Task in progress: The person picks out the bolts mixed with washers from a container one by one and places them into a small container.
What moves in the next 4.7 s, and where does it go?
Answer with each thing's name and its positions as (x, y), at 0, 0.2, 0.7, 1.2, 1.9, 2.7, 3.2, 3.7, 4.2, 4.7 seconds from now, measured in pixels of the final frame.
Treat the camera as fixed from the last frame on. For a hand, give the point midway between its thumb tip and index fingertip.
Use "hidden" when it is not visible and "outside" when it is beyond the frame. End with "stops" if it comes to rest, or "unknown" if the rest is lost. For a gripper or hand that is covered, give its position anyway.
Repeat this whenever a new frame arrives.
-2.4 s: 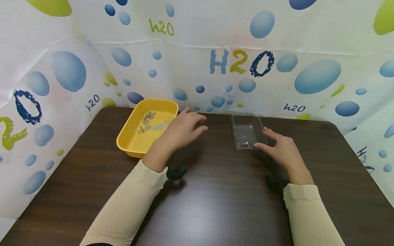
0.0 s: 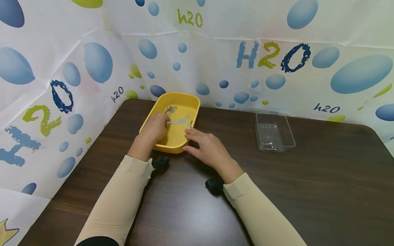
silver metal bolt: hidden hidden hidden hidden hidden (170, 132) (174, 130) (178, 128) (181, 127) (187, 117)
left hand: (163, 123) (163, 123) (163, 127) (165, 128) (166, 127) (175, 126) (172, 133) (171, 134) (176, 127) (182, 119)

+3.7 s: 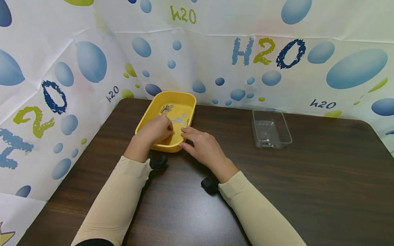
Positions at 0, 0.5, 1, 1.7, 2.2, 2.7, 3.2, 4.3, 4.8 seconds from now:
silver metal bolt: (174, 127) (177, 126) (183, 116) (220, 116) (256, 124) (274, 127) (275, 127) hidden hidden
left hand: (168, 133) (172, 126) (177, 118) (213, 116) (247, 122) (263, 127) (267, 130) (265, 136) (265, 135)
right hand: (176, 140) (178, 138) (224, 127) (276, 132) stops

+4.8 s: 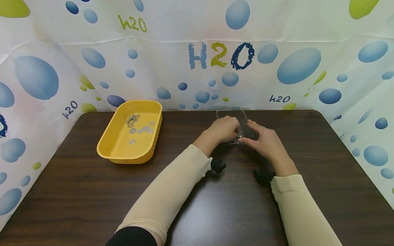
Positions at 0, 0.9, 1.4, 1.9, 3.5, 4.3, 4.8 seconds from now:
left hand: (232, 135) (204, 115) (155, 111) (130, 115) (130, 121) (128, 124) (130, 125)
right hand: (239, 130) (230, 127) (200, 132) (153, 139) (141, 144) stops

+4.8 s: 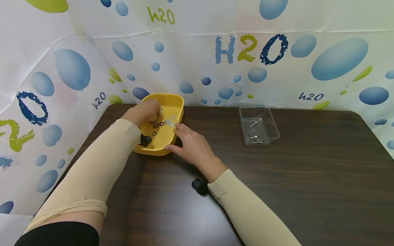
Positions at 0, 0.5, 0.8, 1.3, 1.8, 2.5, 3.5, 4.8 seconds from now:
silver metal bolt: hidden hidden (155, 120) (163, 114) (171, 107) (183, 112) (213, 121) (252, 124)
left hand: (153, 119) (156, 122) (154, 116) (157, 114) (165, 112) (177, 113) (207, 121) (250, 124)
right hand: (165, 138) (165, 138) (165, 139) (164, 139) (166, 137) (204, 131) (265, 130) unknown

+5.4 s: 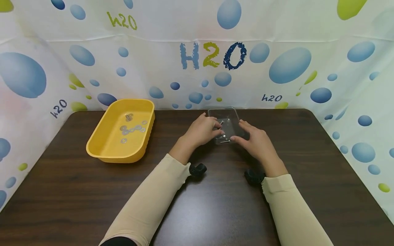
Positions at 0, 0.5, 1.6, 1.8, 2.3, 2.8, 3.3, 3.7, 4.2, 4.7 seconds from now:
left hand: (218, 131) (218, 131) (209, 121) (200, 119) (155, 113) (116, 110) (117, 116) (118, 111) (124, 114) (124, 121)

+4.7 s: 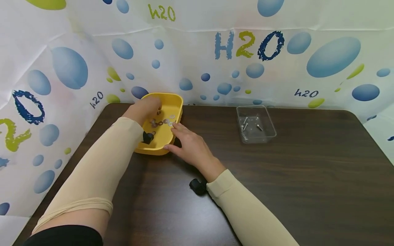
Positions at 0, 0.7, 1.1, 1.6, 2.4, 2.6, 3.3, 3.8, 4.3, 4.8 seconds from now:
silver metal bolt: hidden hidden (160, 111) (168, 108) (184, 103) (192, 101) (233, 106) (256, 121) (256, 129) (253, 131)
left hand: (154, 114) (153, 114) (156, 112) (165, 98) (182, 106) (190, 104) (232, 111) (250, 121) (253, 128) (250, 132)

